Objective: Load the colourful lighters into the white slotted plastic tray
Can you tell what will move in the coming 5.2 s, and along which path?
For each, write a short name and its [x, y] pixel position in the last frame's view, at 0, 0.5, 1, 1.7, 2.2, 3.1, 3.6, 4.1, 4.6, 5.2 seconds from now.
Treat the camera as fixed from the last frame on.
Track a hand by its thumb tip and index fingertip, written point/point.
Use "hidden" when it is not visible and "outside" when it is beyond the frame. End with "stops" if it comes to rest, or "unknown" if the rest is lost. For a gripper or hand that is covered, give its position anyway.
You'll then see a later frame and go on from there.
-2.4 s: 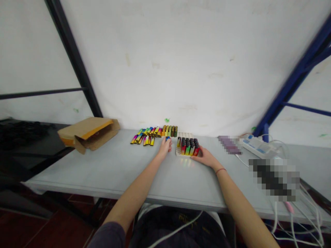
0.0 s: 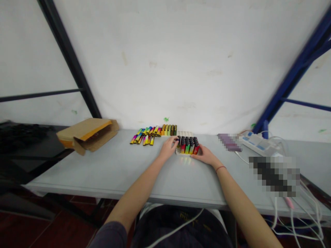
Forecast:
white and yellow lighter: [152, 141] [152, 141] [157, 139] [164, 138] [166, 138] [164, 140] [165, 140] [166, 140] [177, 143] [178, 144]
left hand: [177, 142]/[179, 138] [177, 141]/[180, 137] [153, 139]/[152, 139] [167, 138]/[165, 136] [169, 135]/[169, 139] [162, 136]/[165, 142] [163, 136]/[166, 142] [165, 135]/[167, 139] [178, 140]/[178, 139] [176, 140]/[177, 139]

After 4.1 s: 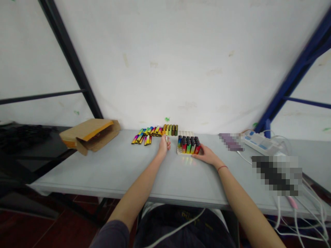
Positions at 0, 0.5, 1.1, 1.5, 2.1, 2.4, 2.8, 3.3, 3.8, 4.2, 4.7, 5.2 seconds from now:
white and yellow lighter: [167, 140] [179, 143] stops
red and yellow lighter: [150, 140] [150, 140] [150, 140] [150, 140] [150, 140] [150, 140] [150, 140] [150, 140] [150, 140] [166, 140] [169, 141] [170, 142]
bunch of rainbow lighters: [138, 139] [138, 139] [138, 139] [138, 139] [137, 139] [137, 139] [137, 139] [139, 138] [145, 139] stops
left hand: [166, 134]/[169, 139] [180, 139]/[179, 138] [177, 140]/[179, 138] [153, 140]/[149, 135] [154, 138]/[146, 135] [156, 138]/[146, 135] [156, 138]/[148, 136] [146, 137]/[138, 137] [151, 138]/[144, 137] [167, 144]/[164, 139] [168, 143]/[170, 143] [169, 137]/[170, 137]

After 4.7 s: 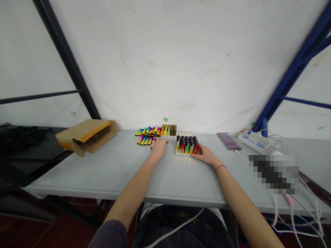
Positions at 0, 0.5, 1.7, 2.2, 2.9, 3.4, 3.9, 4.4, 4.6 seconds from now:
red and yellow lighter: [167, 141] [168, 142] [164, 141] [163, 141] [161, 142] [162, 139] [169, 141] [177, 142] [179, 146]
left hand: [167, 143]/[168, 143] [167, 137]/[168, 137] [161, 135]/[165, 142] [161, 136]/[164, 141] [157, 134]/[161, 139] [159, 133]/[163, 140] unknown

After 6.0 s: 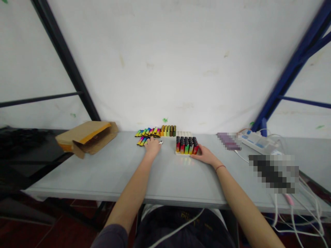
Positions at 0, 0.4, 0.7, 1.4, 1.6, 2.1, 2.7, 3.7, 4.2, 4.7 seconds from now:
tray filled with black-topped lighters: [187, 146] [187, 146] [187, 146] [187, 146] [187, 146] [187, 146] [187, 146] [187, 146] [199, 149] [212, 143]
white slotted plastic tray: [184, 134] [184, 134] [184, 134] [184, 134] [184, 134] [184, 134] [184, 134] [184, 134] [185, 136] [184, 147]
white and yellow lighter: [160, 143] [166, 140] [165, 143] [163, 141] [163, 140] [165, 140] [177, 145] [178, 148] [189, 149] hidden
left hand: [160, 144]/[159, 143] [167, 140]/[168, 142] [168, 137]/[166, 138] [161, 137]/[164, 143] [161, 136]/[164, 142] [164, 135]/[167, 140] [176, 142]/[176, 139] [176, 140]/[177, 139] [185, 143]/[187, 139] [185, 155]/[186, 153]
right hand: [191, 156]/[192, 146] [191, 156]/[192, 145] [191, 155]/[192, 146] [191, 155]/[192, 146] [191, 156]/[192, 146] [190, 156]/[192, 146] [190, 156]/[192, 145] [190, 156]/[192, 145] [202, 160]/[205, 149] [212, 152]/[218, 147]

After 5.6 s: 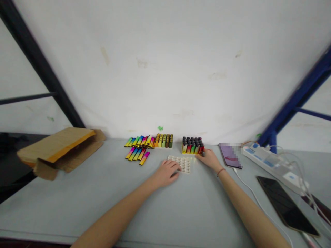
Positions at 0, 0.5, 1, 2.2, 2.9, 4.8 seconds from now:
tray filled with black-topped lighters: [193, 146] [183, 144] [182, 142] stops
purple and yellow lighter: [144, 158] [144, 158] [144, 158] [144, 158] [154, 155] [157, 155]
left hand: [178, 174]/[180, 172] [174, 171]/[177, 169] [173, 172]/[177, 168] [176, 169]/[179, 165] [154, 156]/[155, 154] [155, 148]/[160, 154]
right hand: [197, 155]/[199, 153] [187, 151]/[190, 149] [184, 150]/[192, 142] [196, 170]/[201, 155] [181, 171]/[182, 162] [181, 172]/[184, 159]

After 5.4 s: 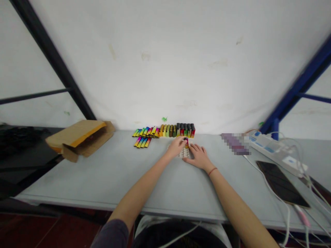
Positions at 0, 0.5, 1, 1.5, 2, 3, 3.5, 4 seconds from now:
red and yellow lighter: [148, 143] [148, 143] [155, 141] [162, 140] [163, 144] [161, 143] [161, 143] [167, 143]
left hand: [186, 141]/[187, 139] [181, 141]/[182, 137] [154, 142]/[152, 143] [162, 135]/[165, 138] [159, 134]/[163, 145] [159, 140]/[161, 145] [160, 140]/[162, 145] [164, 136]/[167, 140]

